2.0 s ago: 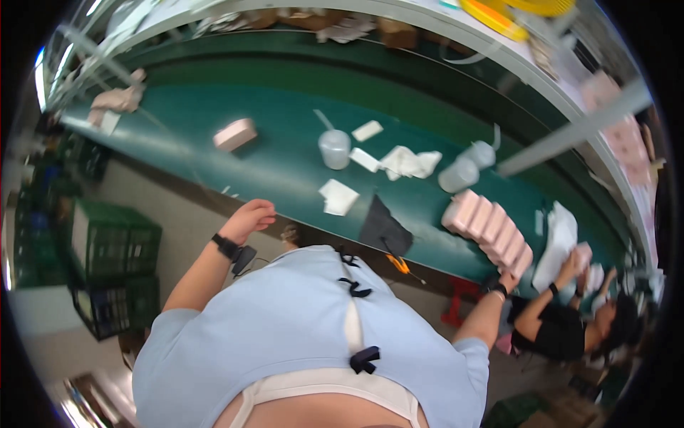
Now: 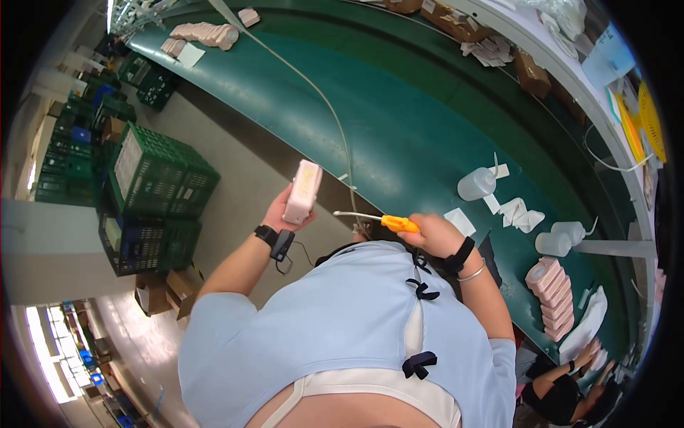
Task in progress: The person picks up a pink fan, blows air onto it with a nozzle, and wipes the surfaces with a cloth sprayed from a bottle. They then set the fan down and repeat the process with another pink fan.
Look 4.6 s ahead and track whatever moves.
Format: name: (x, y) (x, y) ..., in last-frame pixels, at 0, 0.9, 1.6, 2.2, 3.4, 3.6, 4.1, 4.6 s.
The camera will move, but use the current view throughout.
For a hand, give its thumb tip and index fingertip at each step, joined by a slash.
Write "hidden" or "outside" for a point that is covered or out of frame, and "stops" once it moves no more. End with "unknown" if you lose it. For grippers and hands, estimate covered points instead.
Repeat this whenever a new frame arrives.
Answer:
pink fan: (303, 190) (369, 177) (423, 220) (419, 207) (425, 176) (426, 181) (419, 224) (437, 257)
orange air nozzle gun: (398, 224) (474, 280) (481, 306) (490, 308) stops
white wiping cloth: (460, 221) (460, 221) (460, 221) (460, 221) (447, 242) (466, 232) (456, 220) (454, 248)
left hand: (297, 188)/(315, 189) (348, 162)/(368, 167) (414, 191)/(417, 186) (407, 192)/(408, 184) (418, 174)/(415, 152) (419, 177)/(416, 157) (413, 189)/(442, 219) (415, 222)/(431, 215)
right hand: (404, 230)/(417, 227) (463, 285)/(465, 279) (478, 297)/(477, 293) (457, 277)/(456, 276) (452, 246)/(451, 236) (472, 237)/(474, 228) (462, 216)/(457, 197) (415, 264)/(439, 232)

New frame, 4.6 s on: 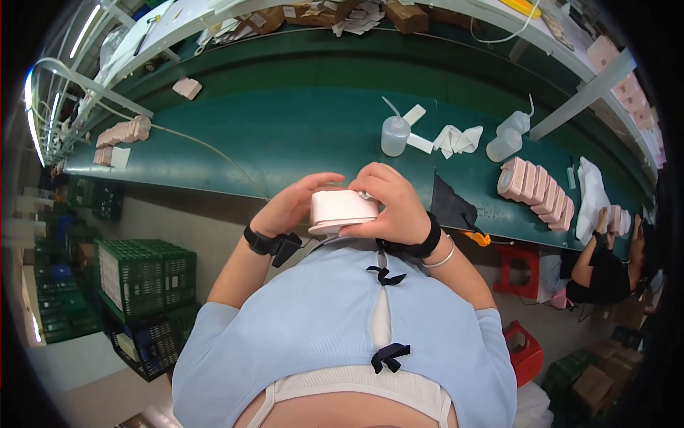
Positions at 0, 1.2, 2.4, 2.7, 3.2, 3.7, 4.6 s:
pink fan: (342, 210) (325, 186) (426, 196) (487, 190) (494, 175) stops
pink fan: (190, 90) (190, 90) (190, 90) (190, 90) (190, 90) (190, 90) (237, 52)
white wiping cloth: (367, 196) (398, 158) (441, 221) (475, 222) (468, 203) (452, 199) (433, 264)
left hand: (325, 195)/(345, 183) (298, 170)/(328, 157) (404, 177)/(415, 183) (417, 183)/(424, 188) (341, 200)/(345, 200) (298, 133)/(299, 134) (264, 73)/(245, 75)
right hand: (348, 231)/(354, 192) (402, 163)/(399, 144) (424, 223)/(435, 202) (476, 204)/(486, 207) (477, 193)/(485, 198) (459, 194)/(460, 193) (440, 258)/(445, 257)

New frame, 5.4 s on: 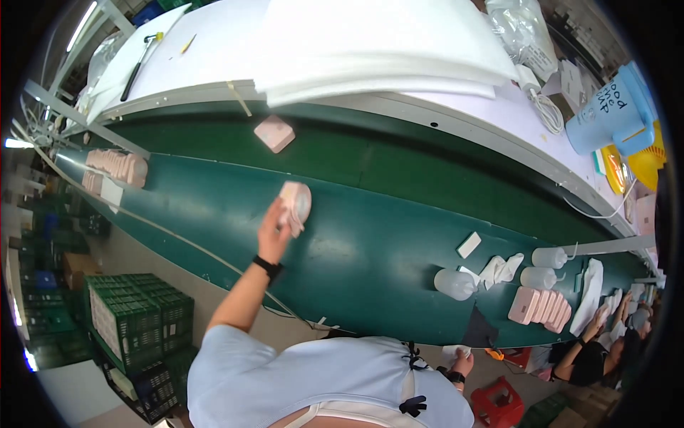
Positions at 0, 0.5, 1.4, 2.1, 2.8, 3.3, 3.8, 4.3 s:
pink fan: (295, 207) (348, 266) stops
pink fan: (275, 134) (275, 134) (323, 165) (444, 384) (385, 391) (367, 408) (372, 417) (350, 400)
orange air nozzle gun: (494, 353) (494, 353) (494, 353) (493, 351) (473, 403) (451, 405) stops
white wiping cloth: (454, 352) (453, 363) (448, 395) (471, 350) hidden hidden hidden hidden
left hand: (288, 223)/(285, 207) (315, 204)/(301, 187) (312, 173)/(306, 146) (401, 373)/(407, 339) (356, 381)/(344, 362) (344, 397)/(338, 379) (343, 398)/(344, 380) (322, 385)/(317, 368)
right hand: (459, 349)/(462, 347) (459, 360)/(462, 357) (453, 392)/(456, 389) (478, 339)/(475, 336) (455, 379)/(460, 367) (438, 378)/(445, 366) (442, 371)/(447, 357) (442, 373)/(446, 361)

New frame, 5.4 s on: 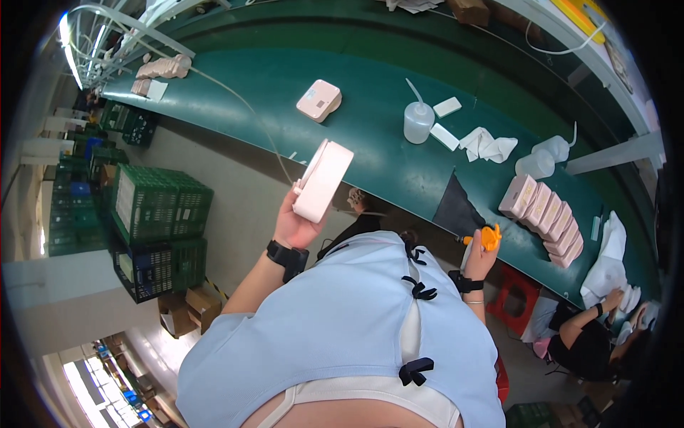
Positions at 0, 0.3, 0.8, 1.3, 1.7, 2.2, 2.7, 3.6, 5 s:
pink fan: (323, 180) (359, 181) (393, 202) (372, 178) (354, 156) (337, 150) (286, 133) (316, 118) (501, 191)
orange air nozzle gun: (488, 238) (487, 247) (480, 255) stops
white wiping cloth: (467, 255) (460, 259) (454, 263) (448, 170) (324, 166) (324, 153) (421, 178) (375, 186) (474, 223)
left hand: (292, 187)/(316, 177) (322, 193)/(356, 182) (355, 191)/(400, 185) (355, 150)/(385, 164) (337, 149)/(361, 156) (335, 145)/(357, 154) (317, 136)/(340, 131) (322, 121)/(337, 110) (319, 124)/(311, 109)
right hand: (476, 232)/(480, 228) (475, 239)/(480, 241) (465, 247)/(461, 248) (449, 185)/(450, 169) (335, 198)/(316, 173) (335, 187)/(317, 165) (441, 162)/(435, 153) (371, 164)/(372, 159) (489, 216)/(480, 206)

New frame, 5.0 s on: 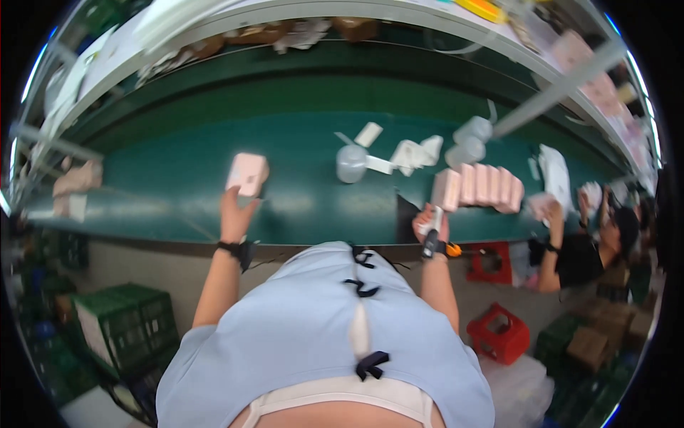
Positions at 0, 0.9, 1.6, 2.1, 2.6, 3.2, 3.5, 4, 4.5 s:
pink fan: (247, 174) (283, 200) (279, 208) (291, 211) (290, 218) (305, 225) (310, 228) (263, 222) (277, 229)
white wiping cloth: (431, 224) (374, 216) (313, 239) (270, 244) (345, 208) (356, 200) (290, 232) (349, 193) (257, 229)
left hand: (256, 200)/(241, 187) (276, 222)/(253, 178) (285, 236)/(245, 190) (300, 248)/(251, 192) (248, 249)/(309, 204) (304, 251)/(282, 206) (308, 253)/(290, 220) (244, 212)/(271, 198) (253, 212)/(285, 207)
right hand: (440, 211)/(430, 207) (378, 214)/(377, 202) (323, 252)/(310, 242) (302, 262)/(288, 257) (338, 214)/(332, 187) (346, 237)/(345, 188) (325, 275)/(306, 246) (358, 207)/(351, 190) (280, 273)/(263, 254)

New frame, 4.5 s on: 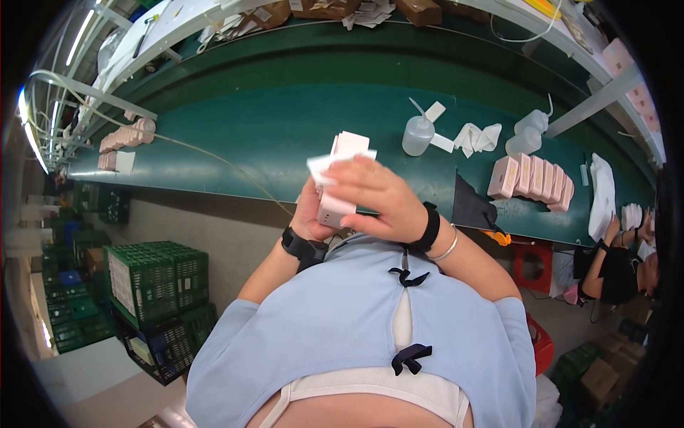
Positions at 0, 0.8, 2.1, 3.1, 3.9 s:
pink fan: (343, 180) (341, 150) (330, 178) (275, 206) (254, 210)
orange air nozzle gun: (497, 238) (497, 238) (494, 240) (356, 210) (341, 201)
white wiping cloth: (329, 167) (326, 166) (421, 186) stops
left hand: (320, 160)/(354, 160) (316, 164)/(342, 163) (325, 177)/(352, 174) (269, 216)/(266, 186) (246, 209)/(247, 200)
right hand: (346, 214)/(332, 191) (337, 213)/(330, 194) (484, 232)/(478, 230) (362, 224)/(382, 213) (344, 218)/(364, 210)

